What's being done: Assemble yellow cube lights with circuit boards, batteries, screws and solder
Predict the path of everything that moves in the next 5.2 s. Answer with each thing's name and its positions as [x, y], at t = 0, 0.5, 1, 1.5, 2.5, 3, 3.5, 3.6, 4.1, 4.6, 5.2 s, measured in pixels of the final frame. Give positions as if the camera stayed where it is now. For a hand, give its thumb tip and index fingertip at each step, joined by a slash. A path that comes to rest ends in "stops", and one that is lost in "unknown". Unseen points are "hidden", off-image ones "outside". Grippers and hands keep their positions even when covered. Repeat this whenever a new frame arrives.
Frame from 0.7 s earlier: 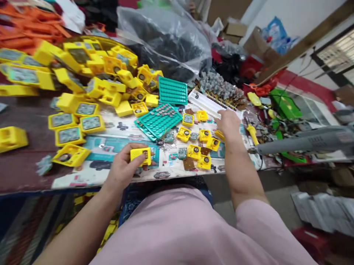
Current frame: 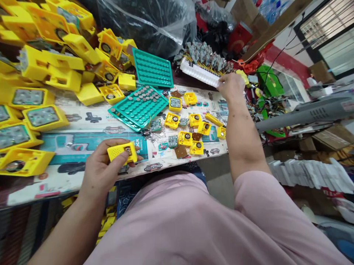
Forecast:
yellow cube light housing: [122, 153] [124, 152] [127, 151] [127, 153] [129, 153] [130, 156] [118, 163] [117, 161] [137, 148] [141, 154] [148, 164]
white slotted tray: [201, 74] [211, 89] stops
left hand: [131, 150]/[126, 145] [132, 149]/[127, 144] [136, 148]/[129, 143] [136, 148]/[131, 144] [134, 151]/[133, 145] [137, 155]/[136, 147] [127, 160]/[126, 150] [122, 157]/[123, 145] [134, 150]/[137, 132] [141, 154]/[145, 139] [147, 163]/[153, 150]
right hand: [219, 85]/[219, 82] [194, 103]/[190, 86] [187, 88]/[188, 82] [195, 97]/[192, 94] [200, 94]/[194, 93] unknown

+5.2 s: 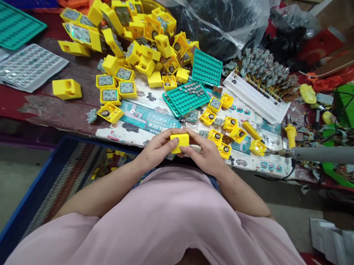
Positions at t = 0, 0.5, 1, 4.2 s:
yellow cube light housing: [179, 142] [177, 143] [176, 133] [183, 136]
gray electric screwdriver: [324, 154] [311, 159] [302, 162] [223, 119]
left hand: [180, 139]/[185, 134] [182, 140]/[181, 137] [183, 133]/[183, 128] [183, 141]/[189, 120]

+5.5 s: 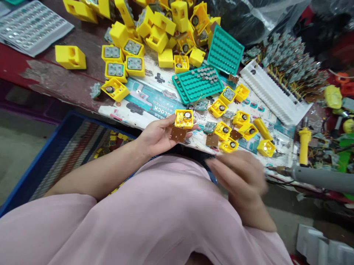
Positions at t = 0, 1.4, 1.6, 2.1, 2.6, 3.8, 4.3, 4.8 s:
yellow cube light housing: [184, 119] [180, 127] [180, 127] [180, 128] [181, 127] [179, 128] stops
circuit board with gray button pad: [179, 134] [187, 136] [188, 133] [184, 133] [184, 125] [180, 126] [180, 127] [178, 128]
left hand: [179, 116]/[191, 114] [178, 136]/[187, 127] [179, 137]/[184, 134] [177, 136]/[184, 129] [177, 139]/[181, 133] [173, 136]/[178, 135] [172, 136]/[176, 136] [171, 136]/[174, 135]
right hand: [205, 156]/[200, 152] [191, 145]/[184, 143] [191, 143]/[184, 140] [191, 141]/[183, 139] [189, 132]/[184, 128] [184, 123]/[178, 121] [183, 123]/[178, 121] [182, 126]/[177, 124]

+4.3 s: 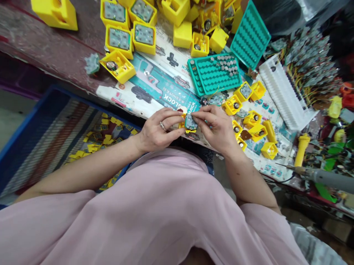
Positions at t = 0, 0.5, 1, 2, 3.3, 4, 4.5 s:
left hand: [180, 131]/[186, 132] [181, 130]/[184, 130] [180, 130]/[188, 126] [181, 129]/[189, 124] [182, 129]/[189, 122] [183, 130]/[188, 123] [183, 130]/[186, 125]
right hand: [196, 118]/[190, 115] [194, 121]/[189, 118] [193, 120]/[189, 117] [192, 121]/[188, 119] [195, 127]/[192, 124] [192, 129]/[191, 125] [191, 130]/[191, 127]

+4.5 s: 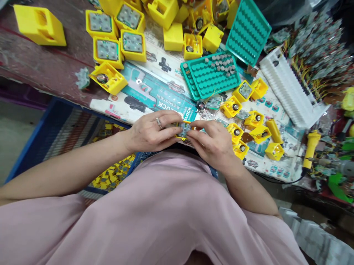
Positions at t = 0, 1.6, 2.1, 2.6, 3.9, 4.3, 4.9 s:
yellow cube light housing: [184, 131] [198, 128] [198, 129] [198, 129] [203, 130] [198, 130] [200, 129]
gray electric screwdriver: [339, 166] hidden [346, 153] [350, 150] [346, 162] [338, 150] [334, 136]
circuit board with gray button pad: [185, 130] [198, 128] [198, 129] stops
left hand: [180, 138]/[182, 132] [195, 137]/[195, 129] [195, 110]/[191, 109] [188, 107]/[186, 108] [210, 140]/[203, 139] [199, 140]/[201, 128] [193, 136]/[202, 133]

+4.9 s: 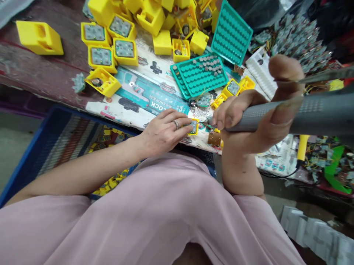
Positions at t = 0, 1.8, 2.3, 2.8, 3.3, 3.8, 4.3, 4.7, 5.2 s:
yellow cube light housing: [192, 127] [194, 115] [200, 135] [196, 139] [190, 124] [191, 130] [123, 168] hidden hidden
yellow cube light housing: [219, 102] [219, 102] [219, 102] [219, 102] [219, 102] [219, 102] [219, 102] [239, 94] [208, 130]
circuit board with gray button pad: [192, 127] hidden [197, 133] [194, 137] hidden hidden hidden hidden hidden
left hand: [185, 133]/[193, 130] [186, 106]/[203, 110] [199, 148]/[208, 110] [196, 151]/[204, 120] [186, 113]/[196, 119] [191, 135]/[199, 116] [128, 154]/[140, 139] [159, 134]/[167, 134] [193, 136]/[197, 95]
right hand: [272, 100]/[275, 66] [317, 136]/[315, 129] [213, 155]/[216, 152] [199, 146]/[200, 143] [202, 139]/[211, 123] [196, 138]/[197, 117] [223, 111]/[229, 101] [230, 106]/[246, 84] [224, 121]/[206, 131]

